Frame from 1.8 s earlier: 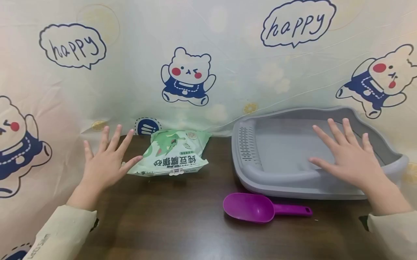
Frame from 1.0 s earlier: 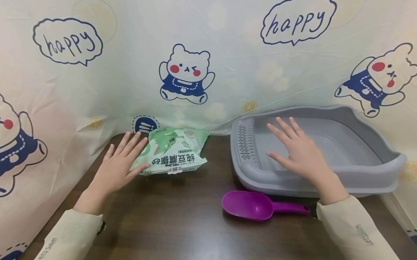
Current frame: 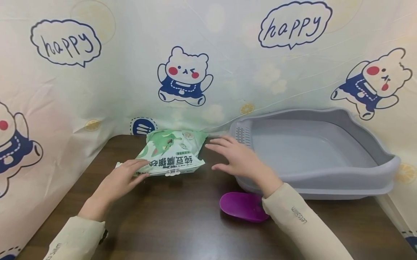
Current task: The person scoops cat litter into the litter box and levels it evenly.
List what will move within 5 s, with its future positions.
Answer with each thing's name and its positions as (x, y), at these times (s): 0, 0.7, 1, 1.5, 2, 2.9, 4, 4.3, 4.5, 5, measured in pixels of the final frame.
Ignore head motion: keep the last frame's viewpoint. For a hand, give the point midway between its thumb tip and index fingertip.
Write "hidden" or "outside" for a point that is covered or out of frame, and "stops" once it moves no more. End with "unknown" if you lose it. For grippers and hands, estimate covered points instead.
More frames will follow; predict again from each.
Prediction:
white piano-pattern bag clip: (171, 171) (171, 171) (171, 171) (169, 171) (169, 169) (170, 168) (173, 168) (177, 167) stops
right hand: (203, 157) (180, 166) (176, 168) (170, 171) (169, 172) (168, 170) (175, 170) stops

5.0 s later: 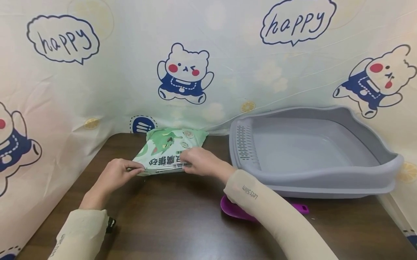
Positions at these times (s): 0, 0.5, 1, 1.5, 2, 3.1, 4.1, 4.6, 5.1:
white piano-pattern bag clip: (180, 165) (182, 164) (192, 162) (200, 161) (207, 160) (221, 157) (200, 175) (195, 187) (197, 193)
right hand: (178, 167) (183, 165) (189, 164) (197, 163) (206, 161) (223, 158) (200, 173) (193, 184) (194, 187)

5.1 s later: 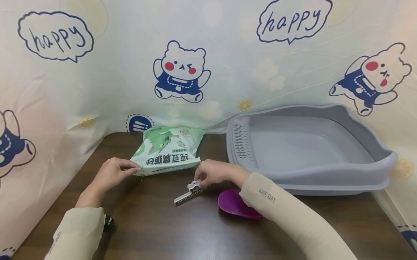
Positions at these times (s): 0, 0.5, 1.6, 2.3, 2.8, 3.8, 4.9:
right hand: (191, 186) (192, 188) (192, 163) (185, 160) (181, 164) (183, 171) (183, 175)

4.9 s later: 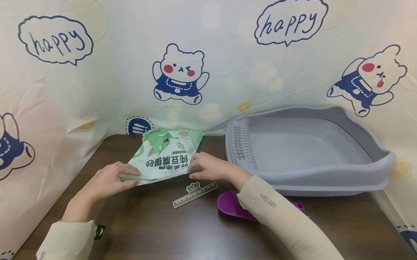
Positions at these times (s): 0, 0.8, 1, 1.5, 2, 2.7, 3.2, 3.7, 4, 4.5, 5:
green and white cat litter bag: (166, 155) (167, 156) (167, 156) (167, 156) (169, 158) (172, 161) (173, 162) stops
left hand: (134, 180) (132, 173) (133, 176) (139, 178) (147, 177) (158, 173) (155, 168) (155, 172) (153, 174) (156, 174) (157, 173)
right hand: (183, 176) (184, 174) (184, 172) (186, 167) (191, 156) (193, 169) (199, 173) (203, 168) (207, 167) (250, 181) (280, 208)

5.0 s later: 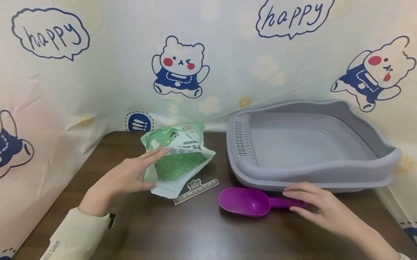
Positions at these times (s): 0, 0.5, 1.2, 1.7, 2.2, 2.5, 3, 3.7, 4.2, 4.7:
purple plastic scoop: (256, 203) (256, 203) (253, 198) (249, 196) (245, 197) (241, 199) (228, 194) (212, 179) (205, 166) (204, 169)
right hand: (280, 204) (272, 213) (269, 208) (265, 206) (261, 207) (256, 208) (244, 203) (226, 189) (219, 173) (215, 173)

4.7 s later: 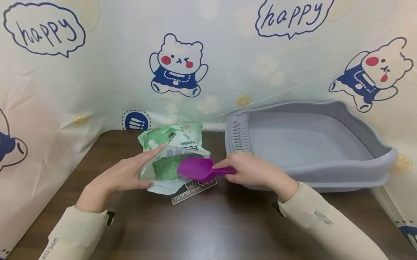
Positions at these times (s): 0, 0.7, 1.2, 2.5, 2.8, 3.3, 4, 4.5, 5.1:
purple plastic scoop: (203, 170) (197, 170) (192, 169) (182, 168) (183, 168) (184, 171) (186, 174) (188, 175) (190, 180)
right hand: (213, 173) (204, 174) (197, 173) (184, 171) (187, 173) (191, 177) (196, 183) (198, 185) (201, 189)

